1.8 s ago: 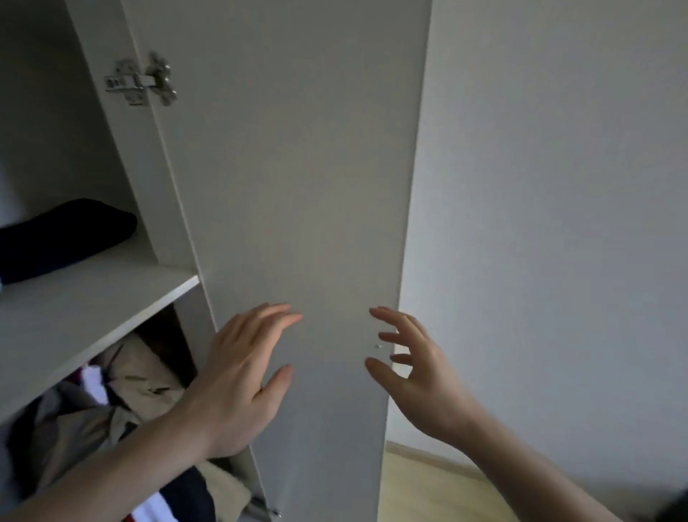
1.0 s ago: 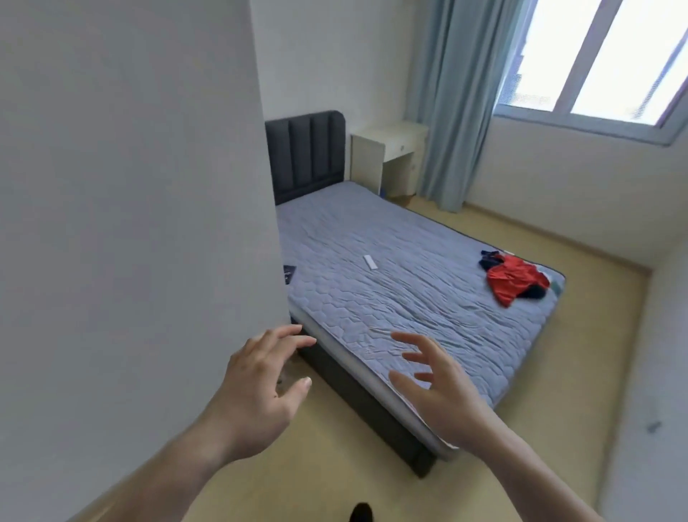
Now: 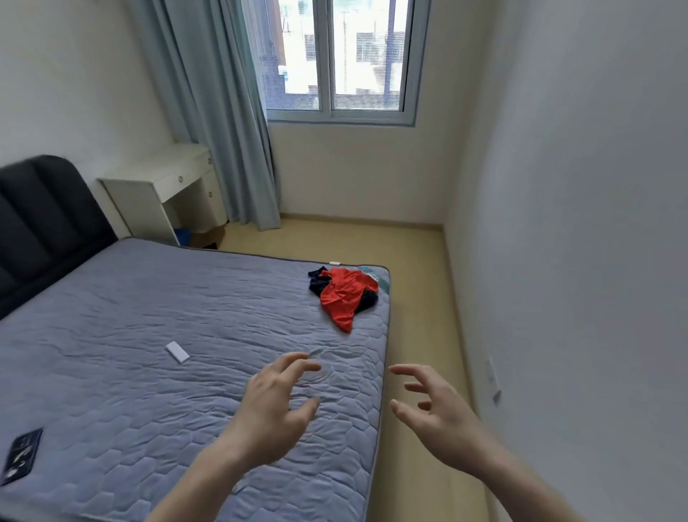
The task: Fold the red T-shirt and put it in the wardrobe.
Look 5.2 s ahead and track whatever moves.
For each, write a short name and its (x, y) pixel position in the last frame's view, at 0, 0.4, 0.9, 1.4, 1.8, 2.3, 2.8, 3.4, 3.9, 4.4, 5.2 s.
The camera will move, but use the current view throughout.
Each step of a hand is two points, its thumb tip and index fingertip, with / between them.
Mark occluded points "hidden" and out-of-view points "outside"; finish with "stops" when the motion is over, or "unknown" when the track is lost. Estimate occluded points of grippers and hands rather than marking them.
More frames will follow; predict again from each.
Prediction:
red polo T-shirt: (345, 294) (345, 294) (345, 294) (345, 294) (345, 294) (345, 294) (336, 271) (349, 282) (350, 272) (334, 281) (282, 267)
left hand: (319, 399)/(322, 367) (363, 314)/(359, 297) (340, 283)/(336, 275) (333, 276)/(329, 274) (335, 301)/(332, 300) (345, 337)/(342, 336) (345, 291)/(337, 288) (333, 300)/(317, 293) (325, 283)/(327, 289) (332, 270)/(311, 278) (225, 260)/(227, 262)
right hand: (391, 401)/(389, 369) (429, 301)/(424, 285) (391, 264)/(386, 256) (375, 264)/(369, 264) (361, 295)/(353, 298) (352, 325)/(347, 324) (336, 235)/(330, 235) (340, 209)/(335, 210) (337, 212)/(337, 213) (355, 246)/(360, 236) (288, 204)/(286, 211)

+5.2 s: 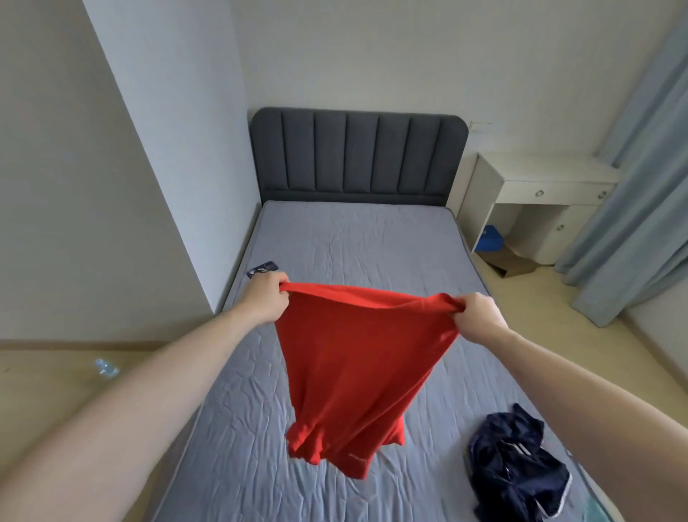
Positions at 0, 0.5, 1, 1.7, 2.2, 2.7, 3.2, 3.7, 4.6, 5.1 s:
red polo T-shirt: (355, 361) (369, 298) (352, 441) (351, 472) (349, 461) (353, 453) (353, 462) (352, 475) (373, 471) (369, 473)
left hand: (280, 290)/(287, 293) (273, 305)/(287, 299) (302, 491)/(315, 481) (307, 458)/(307, 452) (324, 391)/(316, 385) (301, 386)/(299, 390) (317, 432)/(311, 451) outside outside (324, 420)/(304, 437)
right hand: (462, 315)/(449, 318) (450, 302)/(444, 307) (428, 478)/(414, 480) (390, 460)/(398, 447) (382, 425)/(393, 418) (418, 422)/(415, 429) (396, 446)/(407, 456) (394, 517)/outside (426, 510)/(423, 505) (395, 459)/(397, 448)

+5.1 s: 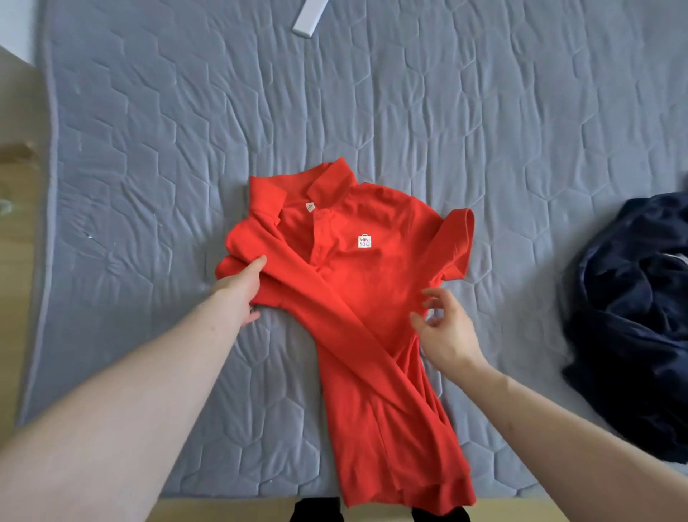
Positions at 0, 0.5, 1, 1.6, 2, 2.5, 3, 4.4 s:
red polo T-shirt: (363, 328) (379, 303) (401, 309) (390, 315) (392, 318) (388, 322) (390, 313) (379, 319)
left hand: (268, 253)/(241, 280) (356, 193)/(351, 187) (419, 233)/(423, 226) (368, 440)/(347, 429) (381, 468)/(388, 462) (354, 454)/(343, 456) (411, 471)/(419, 452) (364, 451)/(362, 452)
right hand: (411, 315)/(418, 295) (453, 275)/(451, 257) (481, 249)/(488, 238) (405, 358)/(419, 361) (406, 383)/(399, 382) (392, 383)/(409, 381) (458, 284)/(475, 292) (407, 421)/(417, 404)

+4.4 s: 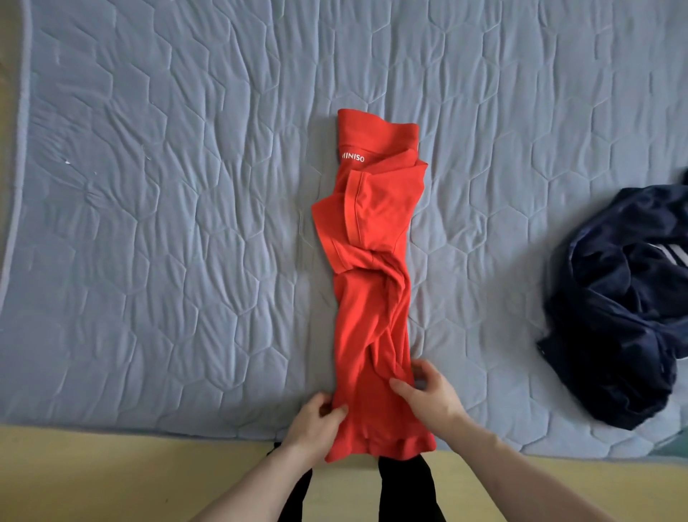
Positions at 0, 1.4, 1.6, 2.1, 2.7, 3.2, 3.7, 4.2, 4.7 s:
red polo T-shirt: (372, 282) (380, 215) (373, 225) (376, 224) (378, 280) (391, 297) (366, 343) hidden hidden
left hand: (345, 406)/(342, 407) (313, 138)/(333, 157) (340, 182)/(316, 181) (357, 236)/(346, 239) (367, 295)/(349, 316) (377, 268)/(363, 254) (314, 319)/(313, 309) unknown
right hand: (390, 381)/(400, 366) (465, 167)/(437, 182) (420, 199)/(440, 203) (381, 258)/(393, 252) (438, 281)/(461, 285) (431, 306)/(438, 303) (424, 323)/(430, 309) unknown

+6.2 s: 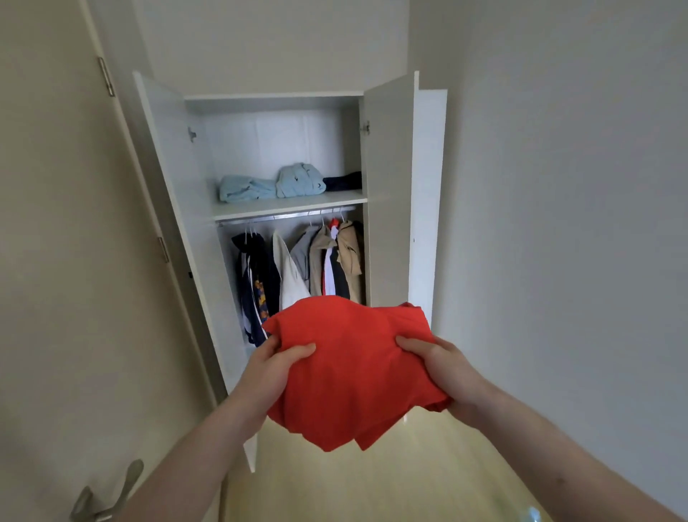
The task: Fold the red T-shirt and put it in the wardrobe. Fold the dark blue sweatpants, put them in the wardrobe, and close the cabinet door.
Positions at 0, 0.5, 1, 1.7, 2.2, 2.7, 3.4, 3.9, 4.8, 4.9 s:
red polo T-shirt: (355, 368) (303, 270) (294, 231) (277, 191) (262, 184) (253, 199) (239, 197) (238, 198) hidden hidden
left hand: (315, 340)/(304, 325) (279, 253)/(276, 247) (276, 220)/(274, 215) (265, 182)/(261, 183) (251, 176)/(248, 176) (240, 195)/(224, 188) (254, 198)/(253, 192) (254, 199)/(250, 192) (327, 258)/(333, 253) (341, 263)/(348, 257)
right hand: (396, 336)/(396, 334) (332, 250)/(335, 252) (313, 217)/(318, 221) (294, 180)/(294, 184) (277, 177)/(276, 180) (265, 192)/(274, 186) (265, 200)/(265, 193) (267, 205)/(268, 196) (352, 255)/(358, 246) (365, 262)/(373, 254)

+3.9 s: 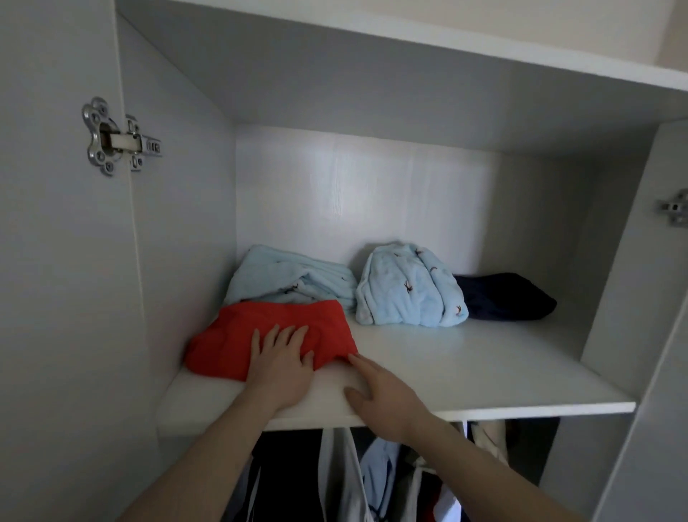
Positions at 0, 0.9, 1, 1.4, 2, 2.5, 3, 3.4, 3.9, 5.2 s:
left hand: (309, 349)/(303, 321) outside outside unknown

